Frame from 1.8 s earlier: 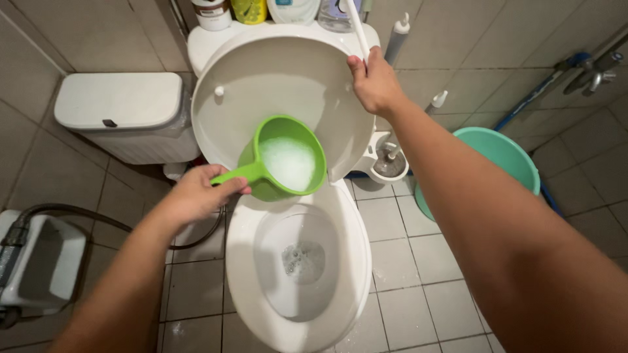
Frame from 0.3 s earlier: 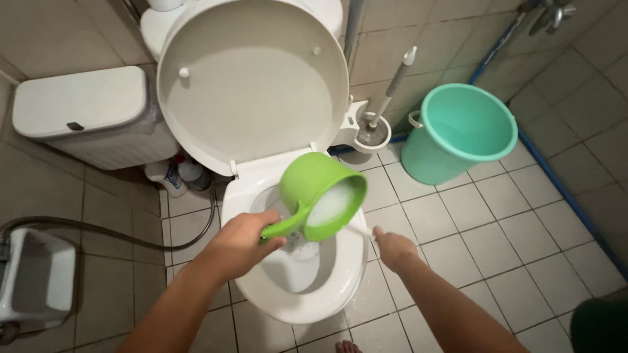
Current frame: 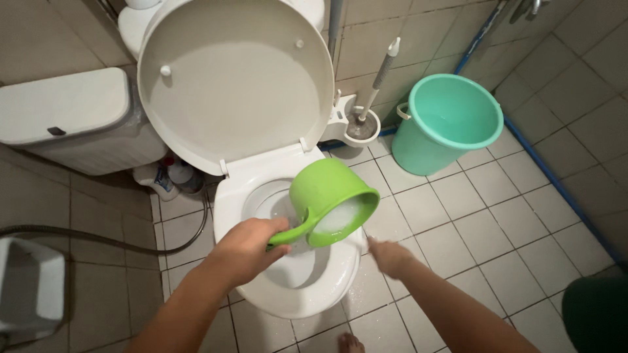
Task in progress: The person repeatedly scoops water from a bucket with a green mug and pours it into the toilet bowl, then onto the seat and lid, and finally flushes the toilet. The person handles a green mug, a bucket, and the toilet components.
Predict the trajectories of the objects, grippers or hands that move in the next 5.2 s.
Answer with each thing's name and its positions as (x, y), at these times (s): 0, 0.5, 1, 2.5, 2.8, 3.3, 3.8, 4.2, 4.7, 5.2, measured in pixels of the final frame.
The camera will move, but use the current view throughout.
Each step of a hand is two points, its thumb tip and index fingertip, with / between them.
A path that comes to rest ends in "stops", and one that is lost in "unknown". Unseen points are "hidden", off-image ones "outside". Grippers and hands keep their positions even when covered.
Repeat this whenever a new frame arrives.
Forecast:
green plastic mug with handle: (332, 201) (320, 218) (225, 237) (227, 131) (261, 126) (327, 131) (352, 163) (347, 215) (269, 221) (218, 223)
small white scrub brush: (365, 235) (361, 247) (243, 289) (296, 175) (316, 174) (332, 199) (348, 226) (326, 250) (296, 284) (313, 266)
left hand: (289, 250)/(287, 234) (267, 274)/(262, 262) (175, 305)/(165, 293) (193, 204)/(176, 204) (228, 192)/(214, 188) (285, 189)/(279, 177) (300, 224)/(299, 206) (280, 282)/(284, 262) (189, 307)/(196, 283) (152, 317)/(153, 298)
right hand: (372, 250)/(373, 245) (365, 267)/(369, 265) (266, 304)/(274, 301) (297, 189)/(301, 194) (321, 188)/(326, 190) (355, 204)/(357, 204) (366, 230)/(371, 228) (375, 254)/(379, 255) (320, 299)/(324, 294) (335, 285)/(338, 288)

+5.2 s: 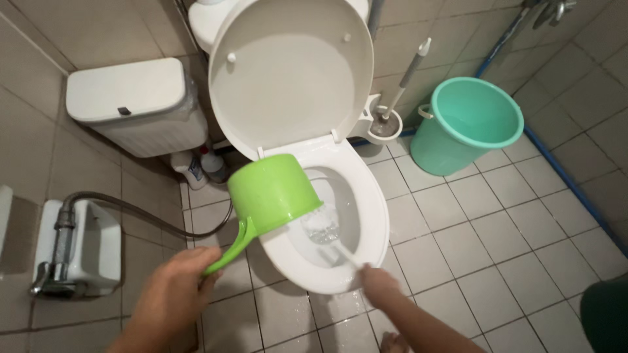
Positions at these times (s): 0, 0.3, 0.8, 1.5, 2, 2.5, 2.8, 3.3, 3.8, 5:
green plastic mug with handle: (274, 194) (265, 191) (258, 184) (296, 164) (460, 145) (500, 76) (493, 82) (479, 107) (456, 121) (456, 96)
small white scrub brush: (342, 253) (308, 274) (283, 245) (316, 232) (461, 211) (510, 190) (498, 190) (467, 189) (477, 203) (444, 162)
left hand: (218, 272)/(219, 256) (212, 274)/(211, 256) (220, 256)/(212, 246) (278, 212)/(272, 207) (420, 164)/(416, 167) (467, 94)/(471, 99) (467, 94)/(468, 103) (469, 113)/(454, 114) (444, 134)/(440, 130) (442, 116)/(440, 134)
right hand: (364, 272)/(366, 275) (329, 292)/(332, 287) (297, 259)/(304, 260) (335, 249)/(341, 251) (477, 226)/(481, 234) (523, 205)/(526, 212) (511, 198)/(512, 207) (490, 198)/(488, 204) (498, 209)/(496, 215) (459, 156)/(456, 161)

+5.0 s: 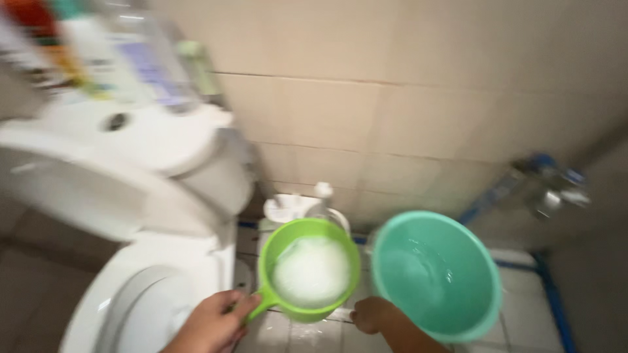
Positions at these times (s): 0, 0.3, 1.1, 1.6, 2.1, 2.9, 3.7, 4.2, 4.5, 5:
green plastic mug with handle: (308, 269) (140, 311) (70, 289) (69, 327) outside outside (91, 317) (70, 298) (71, 299) (87, 306)
small white scrub brush: (341, 315) (254, 292) (200, 242) (202, 295) outside outside hidden hidden (202, 312) (214, 292)
left hand: (259, 296)/(254, 314) (97, 350)/outside (99, 321)/(102, 328) outside outside outside outside outside outside outside
right hand: (357, 318)/(361, 319) (274, 302)/(283, 297) (221, 270)/(229, 265) (230, 292)/(233, 283) outside/(224, 349) outside (242, 308)/(244, 297) (236, 308)/(234, 296) (233, 303)/(226, 290) (238, 304)/(238, 289)

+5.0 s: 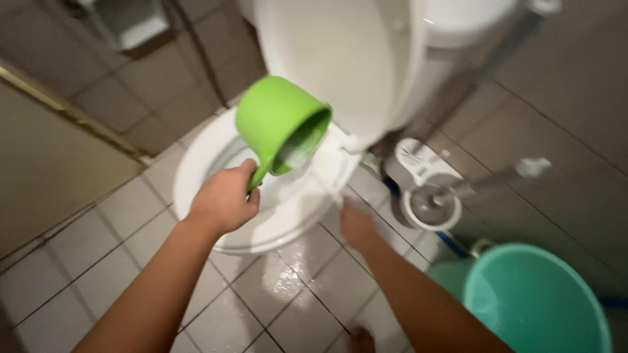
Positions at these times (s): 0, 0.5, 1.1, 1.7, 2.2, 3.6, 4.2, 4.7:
green plastic mug with handle: (282, 124) (472, 264) (483, 297) (554, 330) (495, 247) (193, 179) (207, 184) (279, 163)
small white scrub brush: (329, 189) (399, 292) (389, 322) (400, 337) (408, 293) (270, 201) (284, 206) (330, 199)
left hand: (257, 194)/(253, 177) (418, 283)/(406, 264) (467, 316)/(466, 308) (525, 349)/(505, 338) (445, 279)/(429, 287) (183, 224)/(164, 228) (182, 235)/(164, 231) (259, 209)/(244, 199)
right hand: (343, 214)/(346, 202) (400, 307)/(404, 295) outside/(421, 351) (417, 348)/(415, 344) (403, 301)/(401, 293) (289, 223)/(292, 220) (308, 225)/(312, 220) (342, 198)/(344, 196)

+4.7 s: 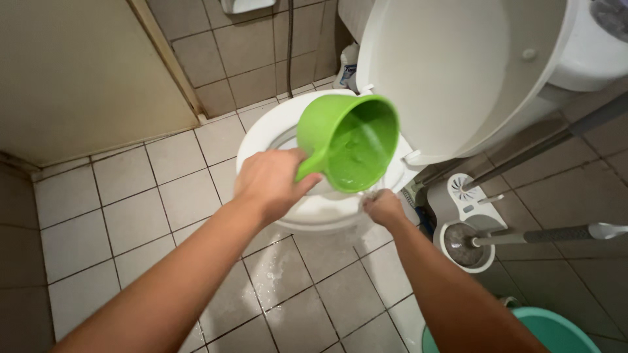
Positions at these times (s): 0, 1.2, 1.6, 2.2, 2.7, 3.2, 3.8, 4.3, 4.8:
green plastic mug with handle: (348, 141) (236, 127) (330, 125) (435, 121) (435, 191) (442, 212) (470, 260) (567, 342) (479, 340)
small white scrub brush: (365, 196) (286, 184) (335, 184) (426, 193) (470, 215) (463, 206) (491, 208) stops
left hand: (319, 178)/(304, 166) (205, 175)/(186, 162) (291, 170)/(274, 157) (384, 173)/(369, 165) (400, 226)/(379, 222) (415, 241)/(396, 236) (430, 267)/(412, 255) (528, 338)/(511, 321) outside
right hand: (370, 201)/(372, 201) (313, 185)/(312, 199) (338, 191)/(340, 185) (444, 202)/(449, 208) (475, 228)/(479, 224) (479, 198)/(485, 190) (437, 292)/(432, 287) outside/(514, 349) outside

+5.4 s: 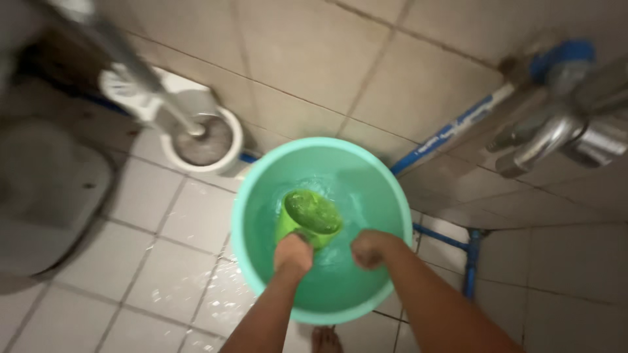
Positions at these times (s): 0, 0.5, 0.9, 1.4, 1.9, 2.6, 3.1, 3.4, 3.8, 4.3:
green plastic mug with handle: (309, 218) (270, 182) (123, 164) (81, 210) (35, 173) (97, 221) outside (1, 263) (156, 290) (49, 303)
left hand: (303, 244)/(302, 247) (206, 254)/(230, 277) (57, 282)/(98, 272) (65, 241)/(84, 235) (37, 213)/(56, 204) (54, 261)/(71, 256) (21, 280)/(42, 272) (25, 295)/(43, 286) (63, 317)/(72, 307) (24, 320)/(20, 310)
right hand: (352, 255)/(357, 264) (237, 269)/(225, 276) (121, 208)/(112, 237) (107, 244)/(120, 261) (52, 195)/(73, 214) (114, 244)/(132, 258) (11, 269)/(46, 282) (59, 281)/(85, 293) (175, 293)/(189, 301) (65, 319)/(70, 330)

